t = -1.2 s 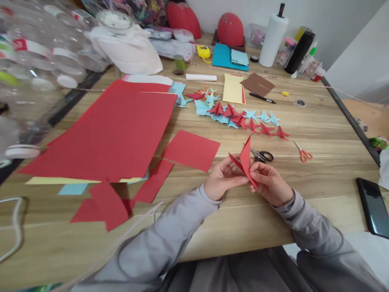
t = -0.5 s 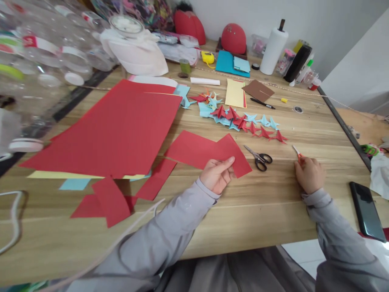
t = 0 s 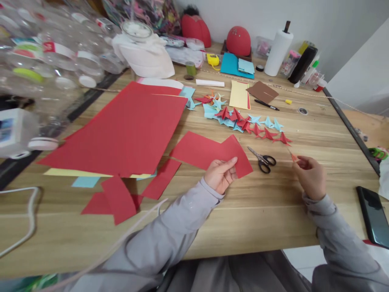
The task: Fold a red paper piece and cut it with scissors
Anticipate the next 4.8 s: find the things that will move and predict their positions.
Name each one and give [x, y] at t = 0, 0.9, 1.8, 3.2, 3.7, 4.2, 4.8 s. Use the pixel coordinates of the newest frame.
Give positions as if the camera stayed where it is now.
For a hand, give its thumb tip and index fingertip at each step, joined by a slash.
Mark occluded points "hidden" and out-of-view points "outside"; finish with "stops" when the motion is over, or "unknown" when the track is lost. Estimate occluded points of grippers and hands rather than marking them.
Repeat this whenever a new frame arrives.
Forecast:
folded red paper: [233, 154] [239, 159] [224, 149] [225, 152] stops
orange-handled scissors: [294, 157] [259, 165] [256, 172] [253, 171] stops
left hand: [238, 159]/[240, 161] [247, 168]/[244, 168] [231, 154]/[232, 155] [240, 160]/[238, 163] [246, 164]/[243, 172] [245, 163]/[244, 170] [247, 164]/[246, 174]
right hand: [293, 163]/[296, 156] [255, 173]/[255, 171] [267, 177]/[248, 183] [265, 174]/[246, 180] [262, 178]/[244, 181] [265, 174]/[246, 181] [267, 173]/[246, 182]

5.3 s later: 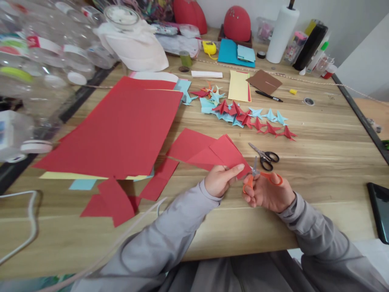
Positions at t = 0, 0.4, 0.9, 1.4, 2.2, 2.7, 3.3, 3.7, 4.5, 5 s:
orange-handled scissors: [255, 174] [254, 175] [253, 175] [254, 176] [266, 168] [259, 176] [255, 173] [256, 173] [259, 173] [263, 165]
left hand: [248, 166]/[246, 173] [246, 163]/[247, 172] [240, 158]/[249, 158] [244, 161]/[241, 166] [242, 165]/[241, 168] [240, 157]/[233, 176] [249, 166]/[242, 181] [242, 163]/[239, 170] [244, 166]/[242, 162] [248, 169]/[244, 165]
right hand: [272, 173]/[247, 182] [270, 175]/[249, 184] [268, 176]/[246, 183] [269, 178]/[248, 185] [284, 172]/[260, 177] [276, 176]/[257, 185] [269, 172]/[249, 172] [269, 175]/[250, 179] [277, 167]/[256, 182] [262, 179]/[263, 167]

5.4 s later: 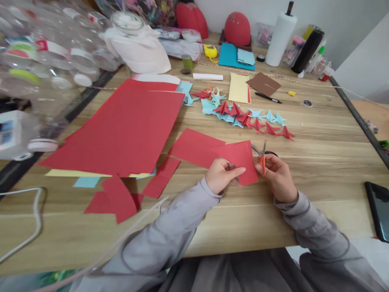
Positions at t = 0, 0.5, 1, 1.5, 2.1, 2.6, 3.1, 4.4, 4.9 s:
folded red paper: [237, 156] [243, 164] [247, 160] [249, 162] [233, 155] [227, 152] stops
orange-handled scissors: [263, 161] [267, 159] [271, 156] [271, 154] [256, 167] [254, 171] [251, 171] stops
red paper strip: hidden [232, 191] [206, 185] [181, 180] stops
left hand: [251, 171]/[245, 170] [240, 185]/[234, 178] unknown
right hand: [255, 169]/[259, 160] [258, 166]/[263, 157] [262, 160]/[268, 153] [263, 160]/[267, 152] [248, 177]/[253, 165] [247, 182]/[252, 166] [246, 185]/[251, 173] stops

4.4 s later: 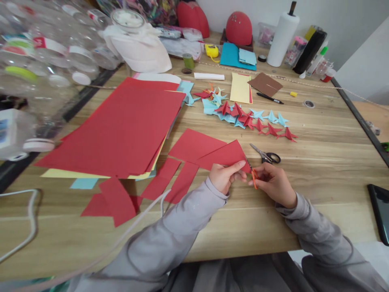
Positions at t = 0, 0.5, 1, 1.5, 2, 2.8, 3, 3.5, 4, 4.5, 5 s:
folded red paper: [229, 155] [229, 155] [231, 156] [232, 156] [236, 158] [237, 158] [238, 159] [238, 159] [234, 156] [242, 163] [242, 161]
orange-handled scissors: [253, 174] [253, 176] [254, 175] [257, 173] [261, 169] [260, 183] [260, 183] [259, 172] [258, 171] [266, 164] [262, 166]
left hand: [249, 163]/[244, 167] [249, 163]/[244, 167] [250, 165]/[245, 168] [251, 165]/[246, 170] [246, 159]/[240, 163] [246, 159]/[241, 164] [246, 159]/[241, 164] [247, 159]/[240, 163] [244, 157]/[238, 161] [250, 163]/[245, 173] [257, 170]/[250, 174]
right hand: [247, 184]/[251, 176] [247, 187]/[252, 176] [248, 186]/[253, 177] [250, 181]/[256, 173] [255, 180]/[260, 169] [250, 187]/[256, 177] [249, 186]/[255, 177] [251, 180]/[257, 174] [253, 178]/[258, 172] [257, 171]/[264, 163] [254, 176]/[260, 165]

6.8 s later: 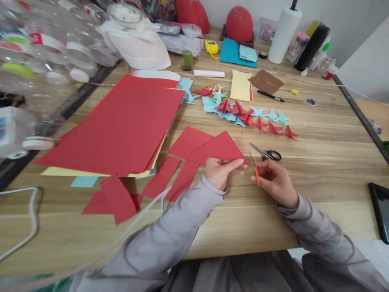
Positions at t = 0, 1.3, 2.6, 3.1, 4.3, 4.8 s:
folded red paper: [221, 148] [224, 150] [228, 150] [228, 152] stops

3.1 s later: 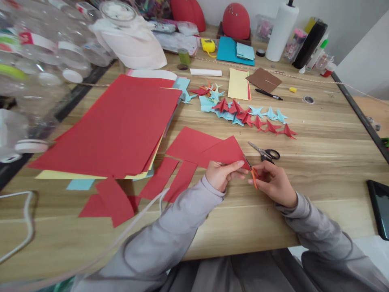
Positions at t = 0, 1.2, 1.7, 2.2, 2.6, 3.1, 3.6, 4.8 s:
folded red paper: [226, 152] [228, 151] [228, 151] [230, 154] [232, 154] stops
left hand: [247, 163]/[242, 163] [247, 163]/[242, 164] [241, 155]/[235, 162] [244, 158]/[239, 163] [246, 160]/[239, 165] [246, 161]/[240, 165] stops
right hand: [248, 182]/[250, 173] [249, 181]/[251, 173] [250, 179]/[256, 173] [247, 186]/[253, 177] [247, 185]/[252, 176] [247, 187]/[253, 178] [247, 187]/[253, 178] [251, 179]/[258, 170]

